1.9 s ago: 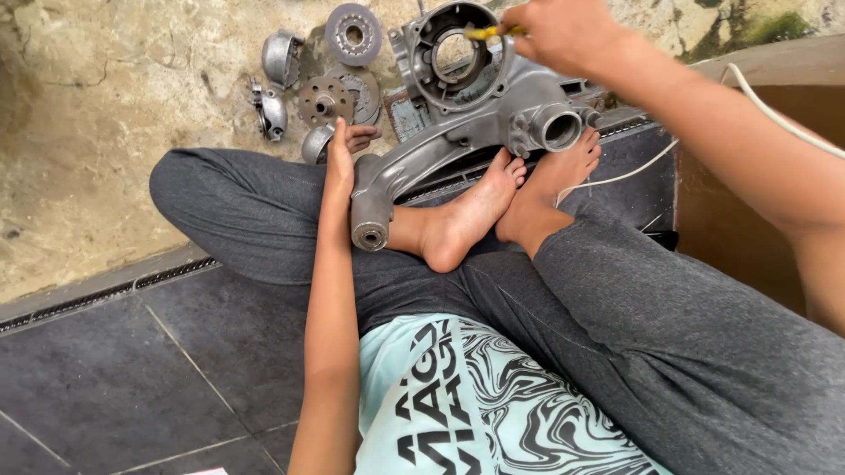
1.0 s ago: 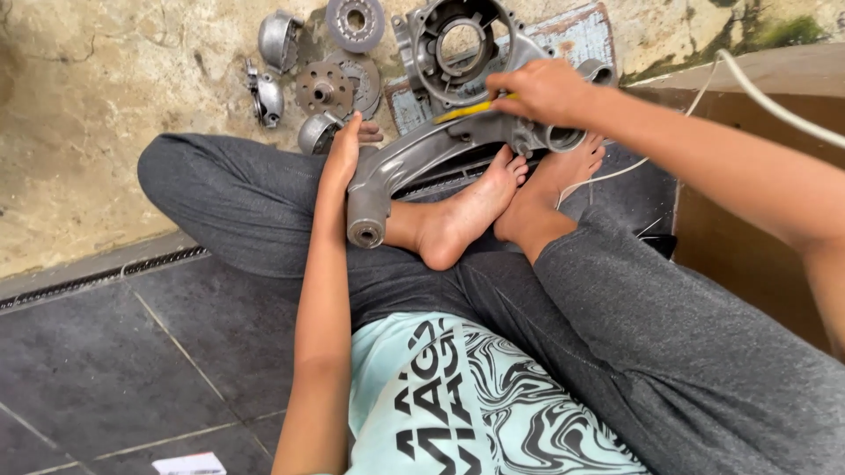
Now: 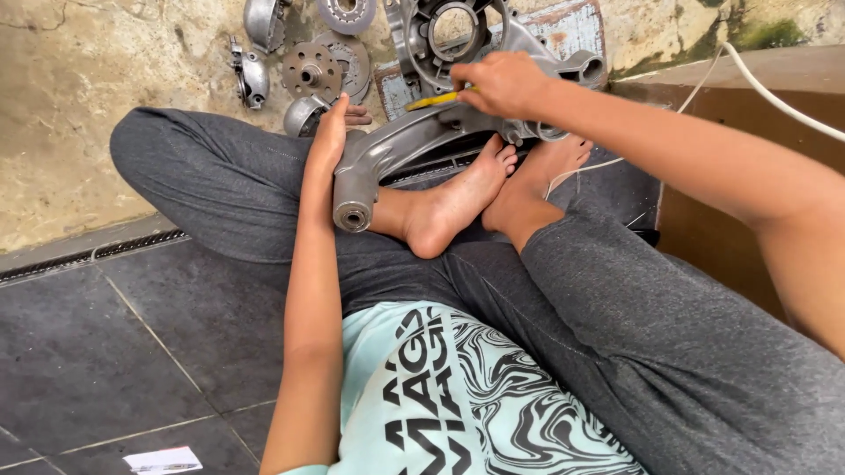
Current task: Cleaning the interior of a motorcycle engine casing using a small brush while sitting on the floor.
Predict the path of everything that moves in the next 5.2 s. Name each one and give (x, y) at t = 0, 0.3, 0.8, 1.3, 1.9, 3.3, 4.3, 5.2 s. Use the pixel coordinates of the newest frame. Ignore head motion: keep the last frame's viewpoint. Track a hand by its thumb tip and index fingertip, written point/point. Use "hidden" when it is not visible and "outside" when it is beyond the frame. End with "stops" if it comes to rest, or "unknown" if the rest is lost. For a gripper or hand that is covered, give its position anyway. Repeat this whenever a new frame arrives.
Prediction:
yellow-handled small wire brush: (452, 96) (528, 70) (515, 76) (466, 100) (499, 96) (388, 155) (359, 203) (392, 150)
gray metal engine casing with long arm: (475, 99) (478, 96) (480, 103) (477, 100) (477, 100) (468, 82) stops
left hand: (342, 95)/(366, 114) (344, 99)/(365, 114) (352, 98)/(370, 116) (349, 96)/(368, 112) (349, 99)/(367, 115) (350, 89)/(362, 103) (348, 89)/(375, 96) (334, 84)/(365, 92)
right hand: (466, 95)/(466, 85) (543, 64)/(547, 51) (528, 70)/(532, 62) (480, 98)/(482, 90) (512, 92)/(517, 81) (376, 150)/(373, 151) (373, 189)/(361, 197) (388, 150)/(386, 151)

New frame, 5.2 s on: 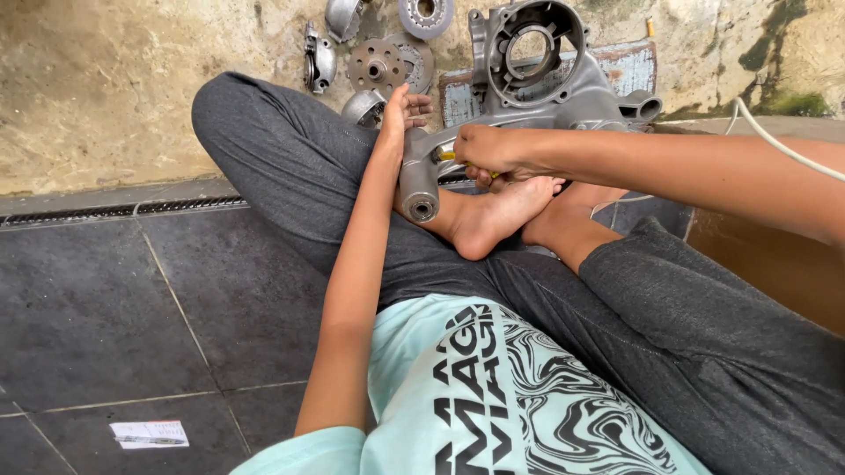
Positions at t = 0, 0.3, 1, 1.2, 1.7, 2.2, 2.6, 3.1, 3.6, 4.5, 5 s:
yellow-handled small wire brush: (462, 160) (453, 157) (469, 193) (467, 192) (454, 194) (480, 189) (445, 195) (469, 196) (484, 186) (449, 198) (501, 197)
right hand: (459, 159)/(455, 160) (459, 167)/(451, 160) (461, 188)/(469, 191) (469, 195)/(464, 188) (452, 191)/(453, 183) (475, 195)/(467, 187) (441, 188)/(450, 185) (462, 210)/(461, 190) (479, 197)/(469, 184) (447, 185)/(449, 179) (511, 215)/(487, 194)

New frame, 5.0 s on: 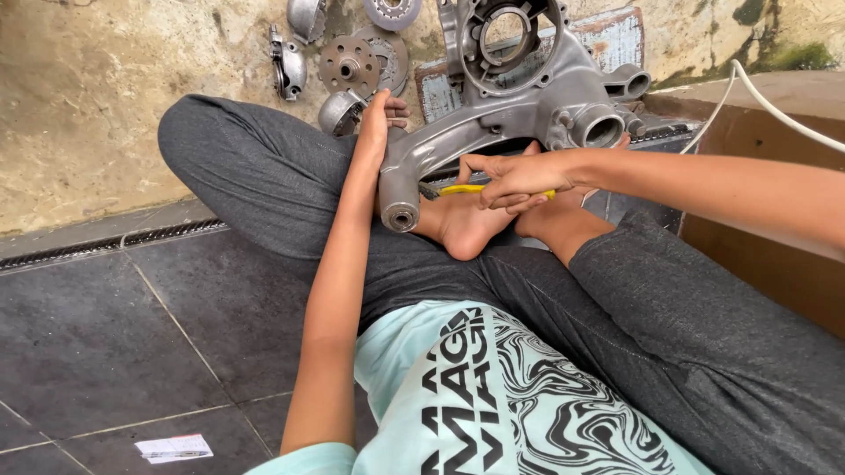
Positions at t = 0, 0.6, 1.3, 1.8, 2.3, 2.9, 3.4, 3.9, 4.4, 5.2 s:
yellow-handled small wire brush: (481, 189) (452, 175) (434, 158) (409, 167) (409, 160) (417, 161) (405, 151) (407, 146) (417, 107) (417, 135)
gray metal engine casing with long arm: (518, 99) (512, 97) (488, 112) (478, 119) (470, 106) (467, 121) (466, 113) (472, 113) (474, 119) (471, 121)
left hand: (386, 86)/(405, 101) (342, 105)/(354, 96) (422, 214)/(416, 180) (426, 212)/(406, 187) (435, 215)/(412, 191) (430, 209)/(410, 193) (432, 209)/(410, 185) (434, 210)/(412, 184) (434, 211)/(411, 192) (433, 211)/(411, 184)
right hand: (492, 206)/(466, 187) (474, 179)/(461, 166) (428, 165)/(441, 151) (382, 185)/(417, 158) (389, 197)/(420, 162) (385, 209)/(412, 186) (377, 201)/(401, 175) (378, 193)/(400, 172) (393, 163)/(418, 133) (381, 194)/(409, 179)

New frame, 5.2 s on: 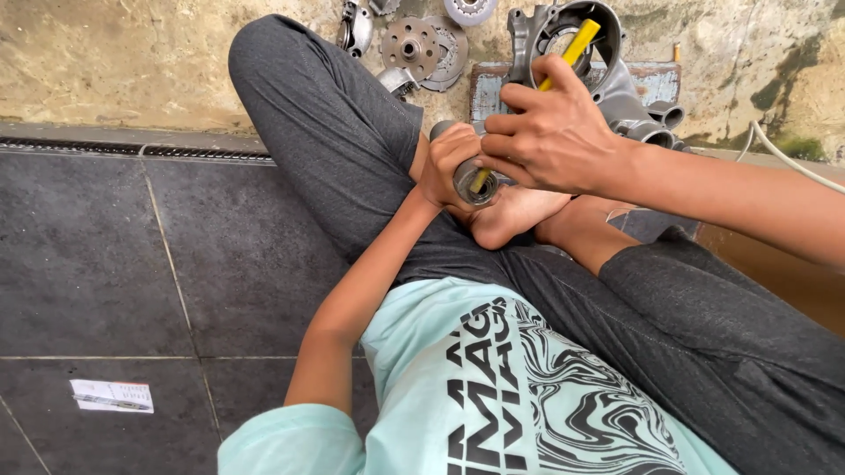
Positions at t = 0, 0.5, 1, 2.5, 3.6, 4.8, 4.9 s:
yellow-handled small wire brush: (535, 102) (502, 141) (593, 122) (539, 149) (567, 157) (577, 155) (550, 171)
left hand: (501, 188)/(490, 155) (504, 187)/(482, 158) (499, 205)/(482, 164) (497, 183)/(479, 158) (506, 192)/(484, 160) (497, 203)/(481, 166) (498, 203)/(479, 167)
right hand: (476, 149)/(507, 143) (391, 176)/(409, 176) (561, 128)/(563, 104) (504, 163)/(491, 168) (543, 170)/(516, 169) (557, 167)/(531, 161) (524, 180)/(504, 176)

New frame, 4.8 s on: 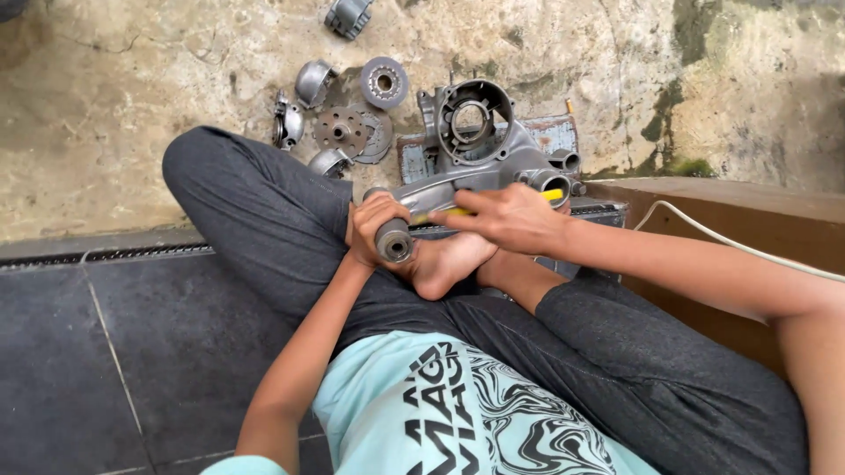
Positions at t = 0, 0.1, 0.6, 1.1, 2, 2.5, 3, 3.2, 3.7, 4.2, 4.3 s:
yellow-handled small wire brush: (483, 207) (463, 224) (452, 228) (458, 237) (467, 233) (470, 223) (456, 217) (428, 237) (476, 215) (461, 211) (473, 215)
gray metal engine casing with long arm: (483, 168) (483, 173) (476, 178) (472, 177) (470, 176) (472, 181) (473, 181) (471, 182) (466, 183) stops
right hand: (468, 219)/(446, 217) (442, 235)/(425, 234) (427, 246)/(409, 243) (449, 256)/(418, 249) (449, 245)/(425, 246) (446, 239)/(430, 240) (429, 244)/(417, 244) (406, 263)/(401, 264) (455, 242)/(434, 239) (434, 243)/(423, 239) (450, 239)/(435, 237)

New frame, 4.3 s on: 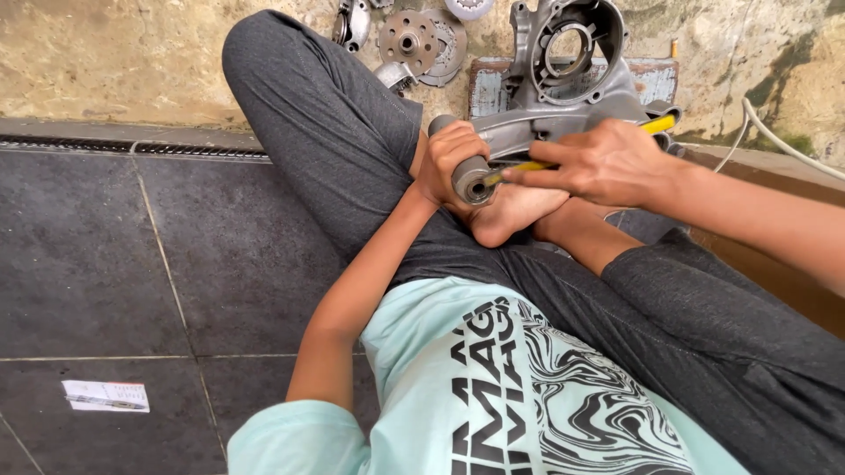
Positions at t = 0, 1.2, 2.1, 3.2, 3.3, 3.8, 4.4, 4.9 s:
yellow-handled small wire brush: (578, 152) (553, 160) (535, 170) (528, 161) (545, 156) (605, 118) (642, 171) (669, 145)
gray metal engine casing with long arm: (574, 108) (586, 110) (594, 119) (589, 119) (587, 118) (586, 116) (608, 104) (616, 96)
left hand: (502, 205)/(485, 163) (501, 192)/(489, 162) (498, 192)/(490, 167) (501, 180)/(493, 166) (508, 196)/(493, 166) (506, 193)/(492, 166) (532, 158)/(519, 147) (563, 160)/(543, 147)
right hand: (545, 176)/(524, 172) (511, 185)/(502, 181) (496, 190)/(490, 192) (501, 188)/(482, 195) (518, 175)/(491, 183) (557, 134)/(550, 122) (600, 188)/(608, 152) (632, 175)/(647, 122)

